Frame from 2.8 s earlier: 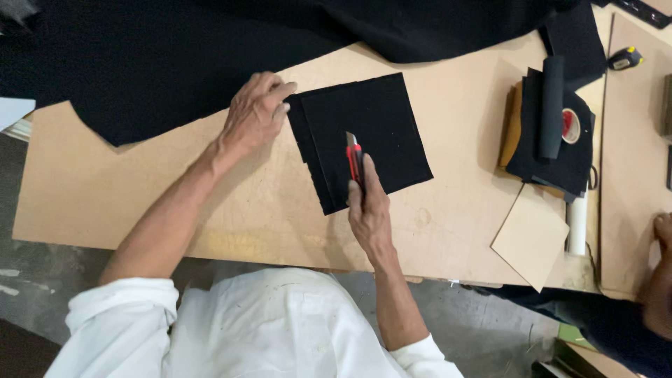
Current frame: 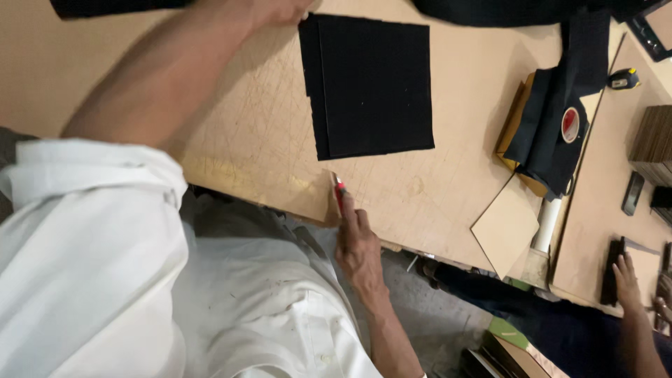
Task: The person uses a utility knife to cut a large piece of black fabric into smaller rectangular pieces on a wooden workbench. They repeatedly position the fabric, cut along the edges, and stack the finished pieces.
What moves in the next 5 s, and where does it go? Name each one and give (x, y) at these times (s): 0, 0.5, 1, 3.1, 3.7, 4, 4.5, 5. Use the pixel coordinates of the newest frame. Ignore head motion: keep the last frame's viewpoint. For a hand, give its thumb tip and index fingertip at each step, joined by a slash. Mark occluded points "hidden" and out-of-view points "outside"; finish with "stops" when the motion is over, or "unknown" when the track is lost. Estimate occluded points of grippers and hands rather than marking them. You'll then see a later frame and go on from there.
red and grey utility knife: (340, 200) (436, 186) (445, 210) stops
cut black fabric square: (370, 87) (370, 87) (370, 87) (511, 189) (486, 260) (480, 222) (563, 225) outside
narrow black fabric strip: (314, 89) (274, 86) hidden hidden hidden hidden hidden hidden
left hand: (307, 21)/(301, 17) (230, 24)/(235, 21) (239, 140)/(238, 113) unknown
right hand: (351, 229)/(355, 194) (422, 201)/(438, 178) (402, 160)/(419, 145) (463, 200)/(470, 165) (504, 237)/(505, 234) (512, 228)/(516, 227) (543, 159)/(540, 156) (525, 141)/(544, 127)

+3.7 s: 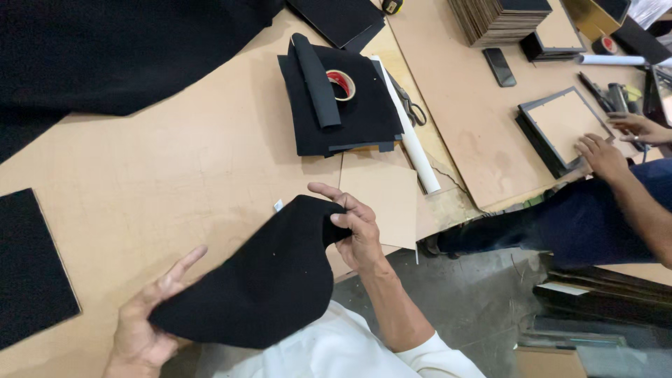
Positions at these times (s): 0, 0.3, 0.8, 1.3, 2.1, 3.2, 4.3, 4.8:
red and grey utility knife: (279, 207) (279, 207) (279, 207) (279, 207) (279, 207) (279, 207) (290, 236) (310, 208)
cut black fabric square: (262, 283) (263, 242) (234, 226) (394, 41) (334, 108) (325, 95) stops
tape roll with red core: (338, 85) (338, 85) (338, 85) (345, 86) (357, 87) stops
left hand: (154, 283)/(195, 251) (198, 286)/(193, 269) (213, 233)/(194, 198) outside (314, 110)/(295, 65) (255, 295)/(259, 274) unknown
right hand: (336, 220)/(334, 217) (340, 205)/(341, 203) (347, 118)/(352, 115) (330, 113)/(332, 92) (351, 108)/(355, 102) (226, 295)/(241, 278) (288, 261)/(296, 233) (303, 231)/(315, 208)

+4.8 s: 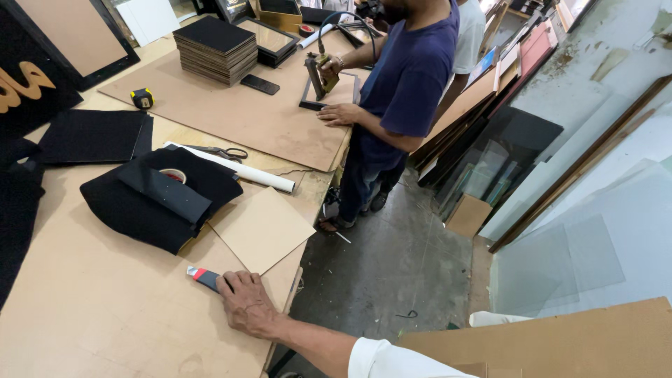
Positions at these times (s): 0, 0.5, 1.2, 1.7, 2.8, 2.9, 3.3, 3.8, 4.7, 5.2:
large black fabric sheet: (16, 215) (16, 215) (16, 215) (16, 215) (16, 215) (16, 215) (16, 215) outside outside outside
right hand: (227, 302)/(219, 279) (229, 302)/(220, 278) (222, 282)/(217, 265) outside outside outside (89, 375)/(95, 353) outside outside (25, 294)/outside

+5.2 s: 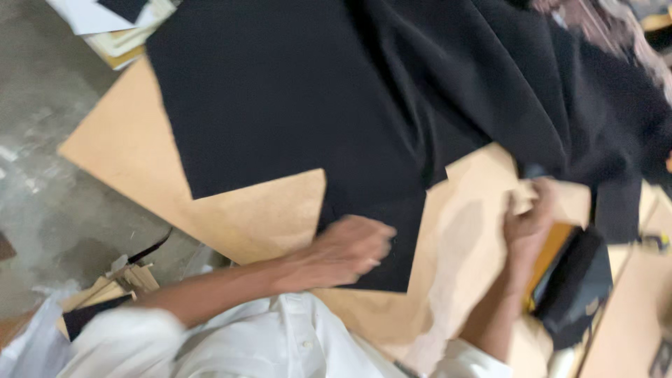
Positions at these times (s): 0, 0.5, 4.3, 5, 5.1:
stiff black square panel: (376, 236) (368, 243) (407, 296) (405, 290) (406, 289)
large black fabric sheet: (378, 94) (378, 94) (378, 94) (280, 128) (278, 127)
left hand: (373, 258)/(378, 246) (320, 286)/(311, 243) unknown
right hand: (509, 196)/(535, 183) (392, 272)/(416, 261) (434, 322)/(437, 319) stops

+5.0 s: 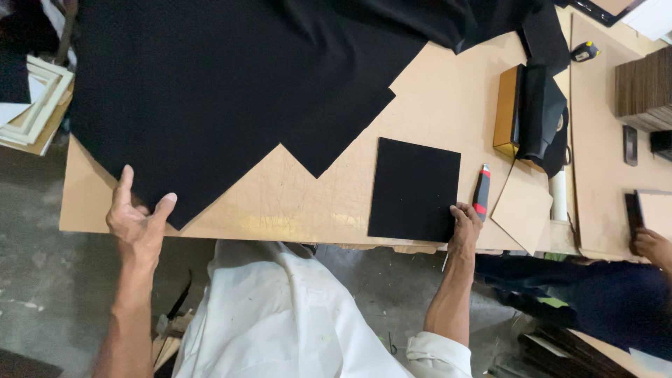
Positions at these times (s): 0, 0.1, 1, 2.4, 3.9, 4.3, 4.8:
stiff black square panel: (415, 191) (415, 190) (182, 112) (182, 123) (192, 138) (241, 151) (207, 151)
large black fabric sheet: (247, 79) (250, 79) (229, 32) (229, 32) (264, 11) (272, 26) (270, 55)
left hand: (173, 201)/(130, 167) (172, 200)/(129, 167) (145, 175)/(126, 158) (161, 183)/(138, 169) (53, 83)/(22, 71) (102, 116)/(69, 107) (167, 193)/(144, 178)
right hand: (452, 207)/(453, 202) (453, 208)/(455, 202) (245, 95)/(245, 82) (252, 107)/(244, 93) (380, 96)/(386, 101) (408, 102)/(411, 108) (321, 124)/(316, 101)

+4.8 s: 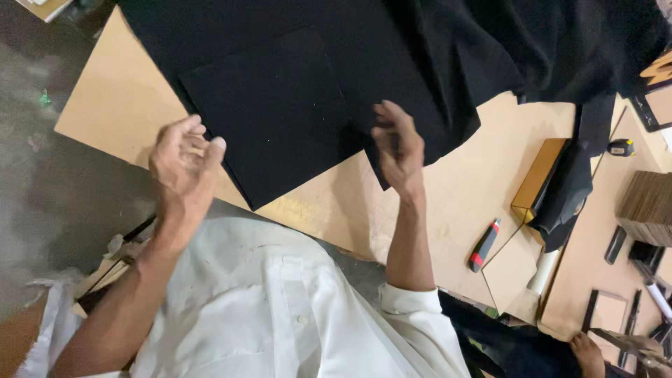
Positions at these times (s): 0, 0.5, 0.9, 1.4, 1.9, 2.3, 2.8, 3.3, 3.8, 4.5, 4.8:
red and grey utility knife: (484, 246) (484, 246) (484, 246) (484, 246) (484, 246) (483, 233) (486, 197) (355, 62) (335, 35) (350, 45) (359, 42)
left hand: (217, 143)/(199, 119) (227, 138)/(198, 115) (229, 138)/(196, 116) (225, 138)/(191, 116) (135, 163)/(126, 148) (151, 118)/(129, 100) (183, 118)/(173, 101) (330, 126)/(306, 30) stops
right hand: (387, 132)/(394, 110) (345, 97)/(347, 70) (342, 101)/(346, 69) (337, 112)/(344, 69) (458, 210)/(487, 206) (473, 236)/(491, 237) (491, 201)/(491, 194) (358, 79)/(365, 49) (340, 56)/(341, 24) (356, 61)/(358, 33) (356, 62)/(364, 33)

